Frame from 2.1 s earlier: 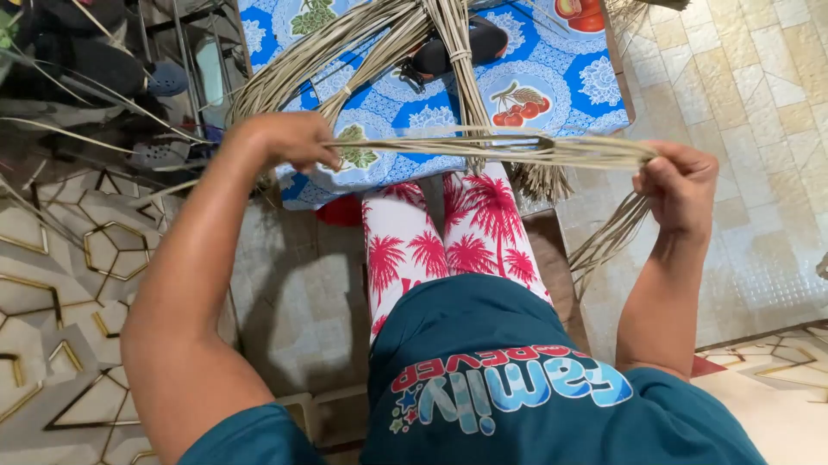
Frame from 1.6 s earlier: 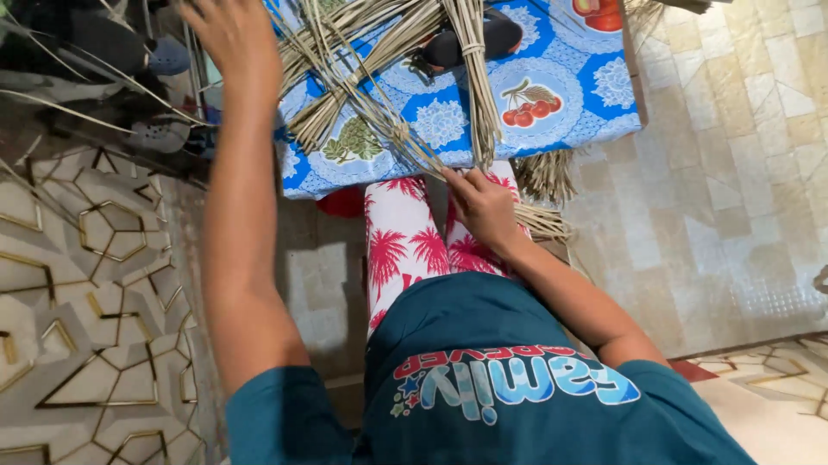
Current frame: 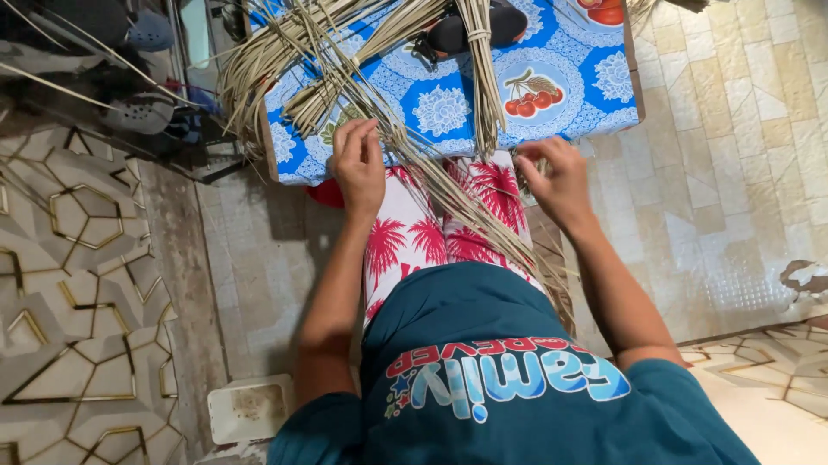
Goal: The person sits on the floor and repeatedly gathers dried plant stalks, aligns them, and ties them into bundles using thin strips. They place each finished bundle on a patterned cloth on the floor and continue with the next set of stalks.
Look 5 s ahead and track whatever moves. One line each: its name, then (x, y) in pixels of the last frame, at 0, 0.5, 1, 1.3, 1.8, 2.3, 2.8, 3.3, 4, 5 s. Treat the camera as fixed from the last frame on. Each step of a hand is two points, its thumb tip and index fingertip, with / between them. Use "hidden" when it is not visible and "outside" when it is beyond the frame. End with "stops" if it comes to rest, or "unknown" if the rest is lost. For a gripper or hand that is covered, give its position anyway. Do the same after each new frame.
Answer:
thin dried strip: hidden hidden hidden hidden (688, 162) (679, 192) (330, 139) (399, 122) (389, 135) (384, 141)
left hand: (374, 132)/(377, 120) (466, 106)/(499, 81) (482, 104)/(499, 84) (483, 106)/(501, 89) (480, 98)/(502, 78) (573, 179)/(605, 137) (179, 148)/(173, 141) (394, 123)/(394, 122) (379, 138)/(378, 153) (377, 143)/(383, 146)
right hand: (515, 160)/(516, 149) (506, 126)/(505, 131) (497, 128)/(505, 116) (501, 123)/(508, 122) outside (586, 179)/(583, 174) (459, 139)/(461, 134) (412, 120)/(409, 122) (398, 130)/(397, 131) (399, 130)/(389, 112)

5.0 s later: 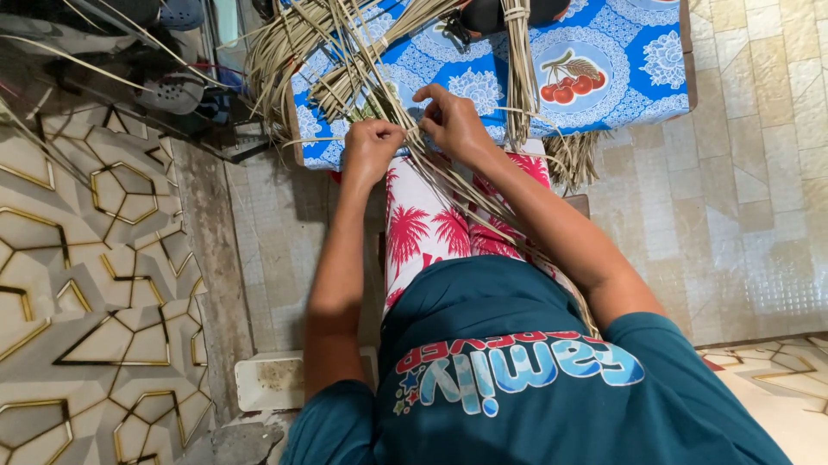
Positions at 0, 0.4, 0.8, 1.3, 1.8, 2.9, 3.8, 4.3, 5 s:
left hand: (401, 133)/(407, 136) (397, 135)/(400, 145) (410, 137)/(412, 132) (409, 135)/(414, 132) (411, 136)/(415, 132) (411, 137)/(413, 135) (417, 140)/(424, 141) (419, 143)/(425, 145) (423, 135)/(426, 133)
right hand: (425, 120)/(415, 100) (423, 120)/(416, 105) (438, 143)/(436, 136) (423, 133)/(416, 127) (422, 136)/(415, 130) (429, 129)/(417, 128) (429, 149)/(423, 139) (432, 155)/(426, 146) (438, 108)/(422, 117)

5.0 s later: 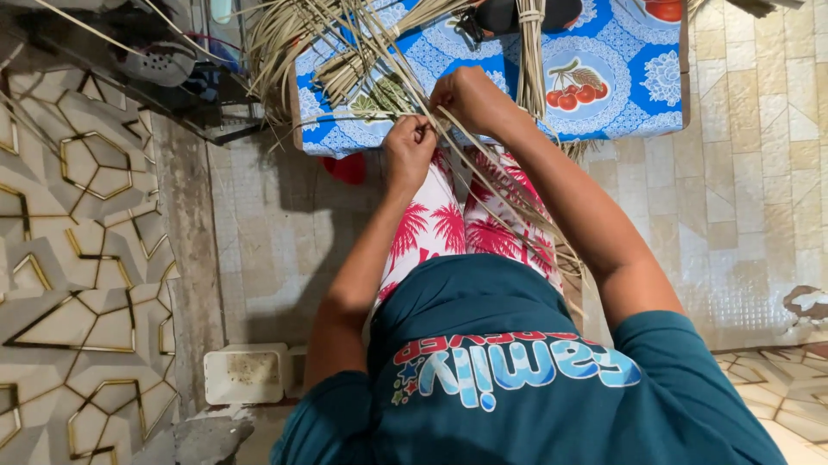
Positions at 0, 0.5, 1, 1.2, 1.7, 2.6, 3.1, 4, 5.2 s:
right hand: (446, 104)/(430, 112) (447, 106)/(431, 110) (454, 138)/(444, 133) (450, 138)/(442, 136) (434, 110)/(433, 111) (437, 119)/(439, 120) (443, 144)/(452, 146) (449, 145)/(461, 142) (441, 140)/(452, 148)

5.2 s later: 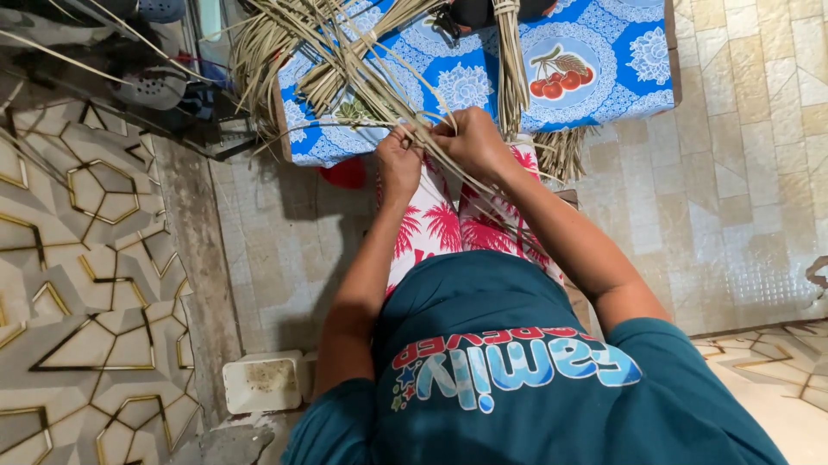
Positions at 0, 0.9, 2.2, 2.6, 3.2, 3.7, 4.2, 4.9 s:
long bunch of dried stalks woven at the middle: (422, 134) (423, 129) (418, 119) (413, 115) (419, 120) stops
left hand: (425, 132)/(425, 129) (427, 131)/(422, 108) (417, 111)/(422, 101) (420, 111)/(421, 99) (415, 114)/(418, 103) (287, 46)/(284, 39) (349, 108)/(321, 70) (413, 97)/(423, 93)
right hand: (425, 142)/(436, 149) (442, 172)/(455, 180) unknown

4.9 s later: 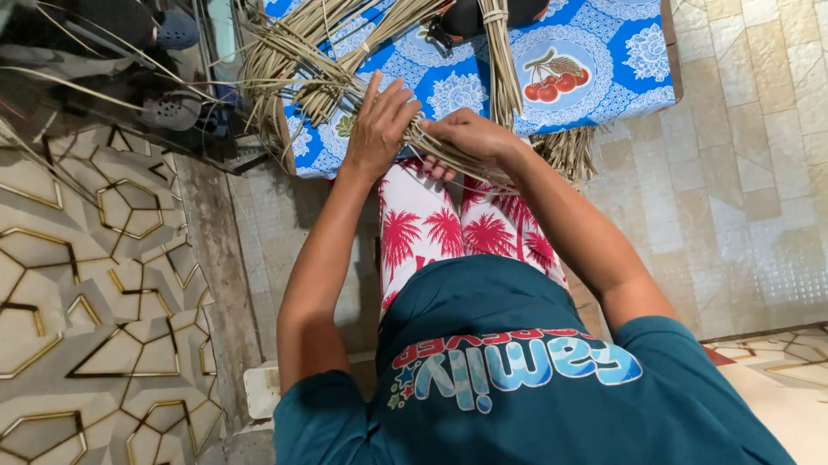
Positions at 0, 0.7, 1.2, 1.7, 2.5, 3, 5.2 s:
long bunch of dried stalks woven at the middle: (417, 132) (425, 128) (447, 149) (443, 137) (432, 139) (422, 136) (433, 132)
left hand: (409, 108)/(418, 104) (425, 119)/(435, 99) (394, 82)/(399, 79) unknown
right hand: (422, 122)/(421, 155) (435, 116)/(418, 147) (443, 154)/(452, 177) (440, 136)/(437, 160) (426, 144)/(428, 164) (594, 308)/(596, 308) outside/(805, 204)

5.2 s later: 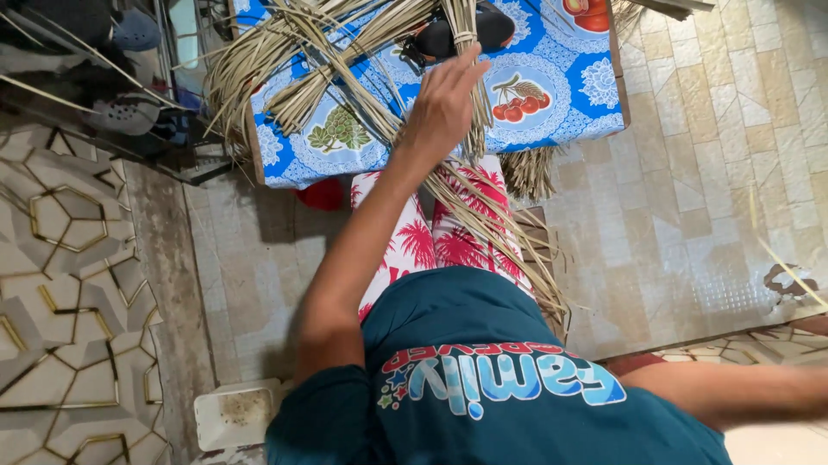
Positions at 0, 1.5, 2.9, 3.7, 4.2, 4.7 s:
thin dried strip: (789, 271) (356, 216) (448, 77) (448, 91) stops
left hand: (462, 92)/(488, 62) (248, 159)/(240, 142) (385, 141)/(388, 149) (393, 138)/(394, 135) stops
right hand: (754, 223)/(731, 207) (455, 243)/(455, 245) unknown

